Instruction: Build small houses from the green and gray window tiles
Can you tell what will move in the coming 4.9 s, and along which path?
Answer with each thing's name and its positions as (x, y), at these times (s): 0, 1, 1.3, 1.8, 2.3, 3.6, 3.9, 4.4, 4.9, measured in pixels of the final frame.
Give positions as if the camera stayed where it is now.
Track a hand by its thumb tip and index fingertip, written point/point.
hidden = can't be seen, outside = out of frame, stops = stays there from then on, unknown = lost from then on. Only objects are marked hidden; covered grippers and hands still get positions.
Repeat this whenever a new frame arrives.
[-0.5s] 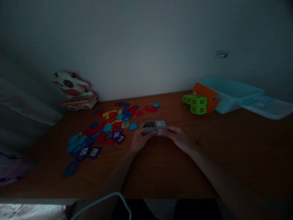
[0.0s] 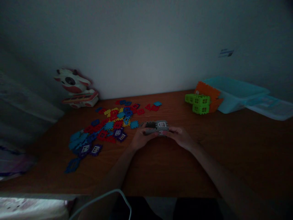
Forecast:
gray tile house: (157, 128) (158, 128) (159, 130) (160, 128) (154, 124) (146, 124) (148, 125) (148, 123) (143, 125)
left hand: (158, 133)/(158, 132) (160, 134)/(159, 131) (161, 137)/(161, 134) (160, 135)/(156, 128) (155, 128)/(152, 121) (144, 120)/(147, 118) (155, 132)/(148, 119) (155, 129)/(146, 118) (132, 115)/(145, 117)
right hand: (162, 132)/(160, 133) (168, 123)/(168, 131) (165, 127)/(164, 132) (165, 126)/(164, 129) (169, 120)/(166, 130) (164, 138)/(164, 131) (163, 138)/(162, 131) (162, 138)/(162, 132) (163, 131)/(165, 127)

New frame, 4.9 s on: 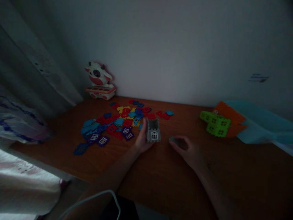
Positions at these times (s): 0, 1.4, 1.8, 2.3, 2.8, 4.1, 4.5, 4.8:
gray tile house: (153, 131) (166, 149) stops
plain gray tile: (174, 141) (170, 138) (168, 139) stops
left hand: (145, 118)/(157, 123) (165, 133)/(170, 137) (170, 141)/(170, 137) (167, 140)/(168, 137) (168, 139)/(168, 138) (169, 141)/(169, 143) (170, 143)/(169, 143) (170, 142)/(170, 141)
right hand: (172, 142)/(175, 138) (169, 148)/(169, 140) (167, 149)/(171, 134) (169, 147)/(171, 133) (168, 149)/(170, 135) (174, 144)/(172, 141) stops

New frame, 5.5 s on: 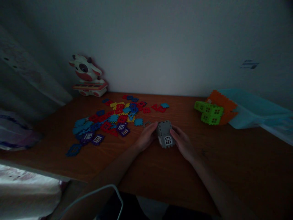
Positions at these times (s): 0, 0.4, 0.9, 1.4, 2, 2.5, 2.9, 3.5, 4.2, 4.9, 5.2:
left hand: (157, 123)/(162, 125) (164, 135)/(163, 123) (165, 143)/(163, 128) (165, 142)/(163, 128) (168, 137)/(167, 125) (166, 142)/(167, 126) (163, 144)/(165, 129) (164, 144)/(164, 130) (163, 144)/(165, 131) (163, 144)/(163, 130) (164, 143)/(162, 130)
right hand: (170, 129)/(166, 125) (173, 127)/(167, 127) (170, 133)/(165, 129) (169, 134)/(166, 129) (172, 129)/(172, 119) (171, 137)/(170, 124) (170, 141)/(168, 127) (170, 140)/(167, 127) (170, 141)/(168, 130) (169, 139)/(168, 128) (171, 133)/(169, 126)

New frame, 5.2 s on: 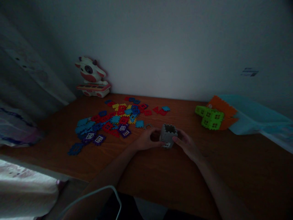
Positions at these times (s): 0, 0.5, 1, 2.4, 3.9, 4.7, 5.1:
gray tile house: (168, 136) (170, 135) (171, 133) (176, 126) stops
gray open frame tile: (149, 126) (149, 126) (149, 126) (159, 131) (168, 140) stops
left hand: (165, 145)/(163, 133) (164, 142)/(162, 130) (166, 141)/(164, 129) (160, 135)/(159, 128) (153, 137)/(162, 133) (134, 163)/(138, 157) (103, 148)/(106, 141)
right hand: (172, 137)/(170, 129) (169, 141)/(170, 131) (170, 137)/(172, 130) (182, 128)/(193, 121) (182, 128)/(186, 125) (143, 151)/(138, 145) (111, 143)/(106, 136)

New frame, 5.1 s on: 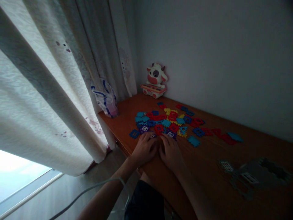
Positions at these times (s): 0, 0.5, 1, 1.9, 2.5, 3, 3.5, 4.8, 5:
white window insert: hidden hidden hidden hidden hidden (159, 126) (170, 131) outside outside
small white window piece: hidden hidden hidden (144, 111) (152, 137) (153, 136) (151, 133) (218, 152) (219, 153)
left hand: (155, 145)/(158, 141) (148, 118)/(148, 115) (146, 117)/(147, 116) (148, 112)/(147, 112) (150, 135)/(149, 135) (151, 134)/(149, 135) (150, 133)/(149, 133) (220, 152)/(221, 152) (232, 174)/(238, 164)
right hand: (162, 145)/(159, 136) (154, 137)/(154, 130) (157, 136)/(160, 131) (158, 137)/(159, 132) (157, 129)/(159, 127) (157, 128)/(160, 123) (171, 132)/(171, 131) outside (258, 178)/(279, 167)

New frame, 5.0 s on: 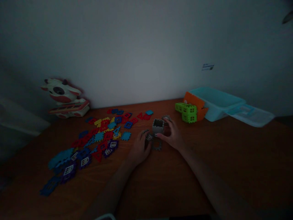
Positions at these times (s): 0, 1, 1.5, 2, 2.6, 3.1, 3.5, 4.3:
gray tile with white window: (149, 137) (148, 139) (149, 142) (147, 143) (142, 139) (140, 135) stops
white window insert: (166, 118) (157, 130) (152, 132) (149, 134) (150, 134) (150, 136) (151, 135) (148, 137)
left hand: (150, 141)/(150, 131) (149, 142)/(148, 132) (150, 144)/(149, 132) (151, 145)/(147, 133) (148, 140)/(143, 131) (141, 131)/(142, 130) (142, 132)/(142, 130) (143, 132)/(143, 131)
right hand: (157, 133)/(163, 119) (159, 137)/(155, 133) (155, 138)/(150, 136) (155, 138)/(149, 129) (154, 137)/(151, 135) (153, 142)/(148, 134) (152, 140)/(150, 131) (150, 138)/(151, 138)

